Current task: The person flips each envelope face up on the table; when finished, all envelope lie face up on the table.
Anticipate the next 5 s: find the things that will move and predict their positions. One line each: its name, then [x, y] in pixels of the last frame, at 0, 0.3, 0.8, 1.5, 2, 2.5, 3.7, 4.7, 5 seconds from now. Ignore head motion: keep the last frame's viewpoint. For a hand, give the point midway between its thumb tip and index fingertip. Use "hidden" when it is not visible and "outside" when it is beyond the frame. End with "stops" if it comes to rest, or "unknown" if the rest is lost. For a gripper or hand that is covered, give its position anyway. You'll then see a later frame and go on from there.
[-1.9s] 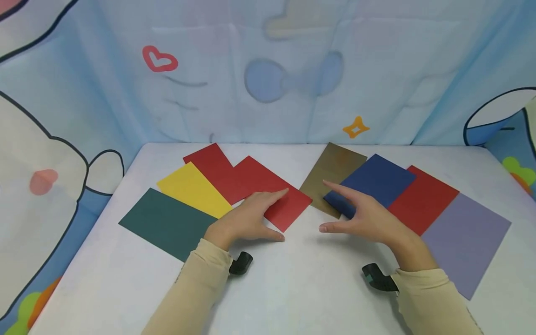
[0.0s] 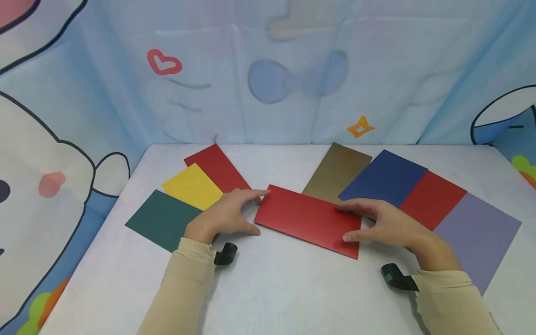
red envelope: [309, 221] [307, 221] [308, 223] [309, 217] [306, 204] [309, 204] [306, 212] [306, 207] [305, 204]
left hand: [280, 210] [280, 215] [281, 220] [285, 210] [283, 194] [281, 195] [285, 207] [281, 203] [277, 201]
right hand: [352, 218] [349, 220] [347, 222] [346, 216] [353, 195] [356, 189] [345, 207] stops

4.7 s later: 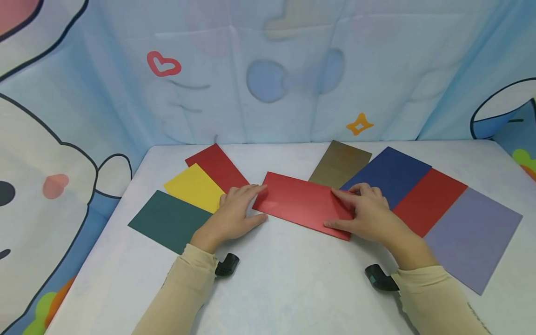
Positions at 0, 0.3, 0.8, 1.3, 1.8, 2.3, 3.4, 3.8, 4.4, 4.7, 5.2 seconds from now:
red envelope: [306, 205] [305, 202] [294, 181] [272, 174] [267, 175] stops
dark green envelope: [174, 223] [174, 223] [174, 223] [174, 223] [174, 223] [174, 223] [174, 223] [177, 229] [221, 255] [255, 255] [278, 252]
left hand: [281, 201] [277, 200] [268, 197] [267, 196] [264, 196] [262, 199] [225, 224] [220, 242] [266, 270] [305, 271] [307, 254]
right hand: [343, 206] [342, 204] [327, 187] [302, 184] [297, 189] [314, 200] [328, 210] [330, 212] [330, 215] [331, 217] [342, 216]

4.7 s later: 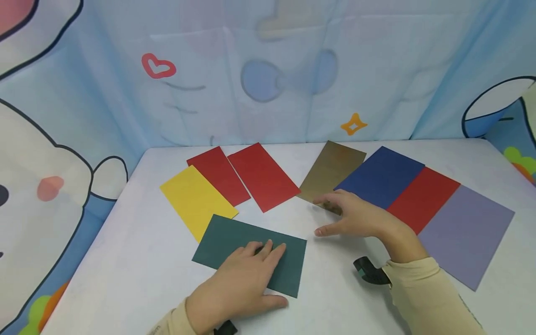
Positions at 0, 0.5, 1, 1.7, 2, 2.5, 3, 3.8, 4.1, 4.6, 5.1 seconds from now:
dark green envelope: [250, 254] [273, 251] [283, 250] [293, 247] [293, 247] [294, 247] [297, 241] [294, 220] [291, 209] [289, 214] [289, 219]
left hand: [301, 270] [302, 253] [269, 253] [270, 253] [270, 252] [271, 249] [277, 237] [267, 218] [269, 211] [268, 211] [272, 218]
right hand: [326, 216] [337, 214] [339, 215] [341, 215] [341, 217] [339, 217] [339, 214] [340, 203] [341, 200] [337, 196] [332, 208]

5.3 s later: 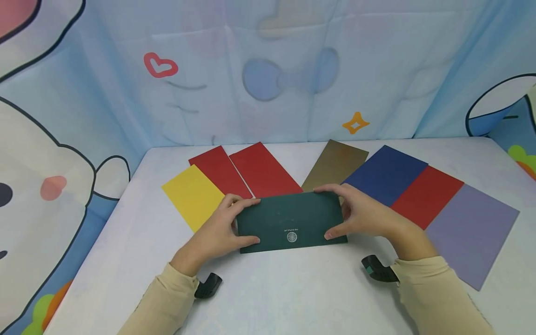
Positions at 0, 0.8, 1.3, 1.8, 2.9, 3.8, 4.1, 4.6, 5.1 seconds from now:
dark green envelope: [291, 221] [294, 233] [294, 235] [285, 242] [268, 250] [272, 249] [272, 249] [273, 248] [259, 257]
left hand: [275, 219] [274, 227] [273, 230] [278, 234] [291, 248] [270, 220] [284, 231] [301, 238] [294, 252]
right hand: [333, 211] [333, 226] [333, 227] [325, 233] [328, 219] [320, 232] [324, 223] [328, 221] [330, 219]

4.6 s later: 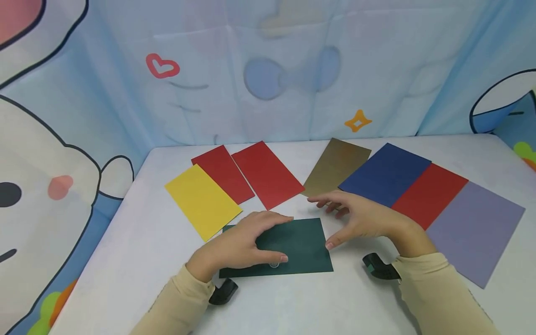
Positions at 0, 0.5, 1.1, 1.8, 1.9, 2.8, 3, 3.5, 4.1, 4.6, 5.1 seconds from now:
dark green envelope: [275, 247] [262, 255] [202, 267] [166, 246] stops
yellow envelope: [203, 201] [203, 201] [203, 201] [203, 201] [203, 201] [207, 205] [219, 210] [266, 232] [267, 232] [286, 248] [288, 253]
left hand: [303, 237] [296, 250] [234, 266] [206, 221] [214, 211] [238, 210] [251, 217] [301, 229] [257, 222] [277, 238] [275, 232]

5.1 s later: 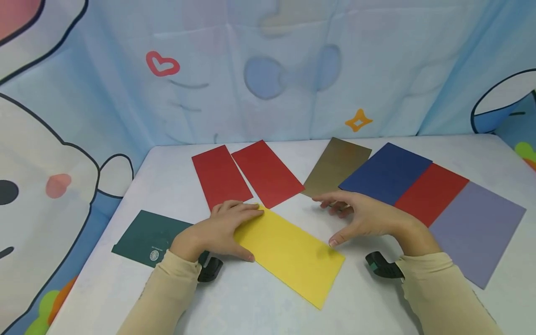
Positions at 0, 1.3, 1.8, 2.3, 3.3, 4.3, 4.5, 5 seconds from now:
yellow envelope: [288, 253] [298, 240] [298, 240] [298, 241] [298, 235] [295, 218] [296, 215] [291, 218]
left hand: [275, 232] [273, 242] [276, 244] [270, 247] [271, 235] [270, 225] stops

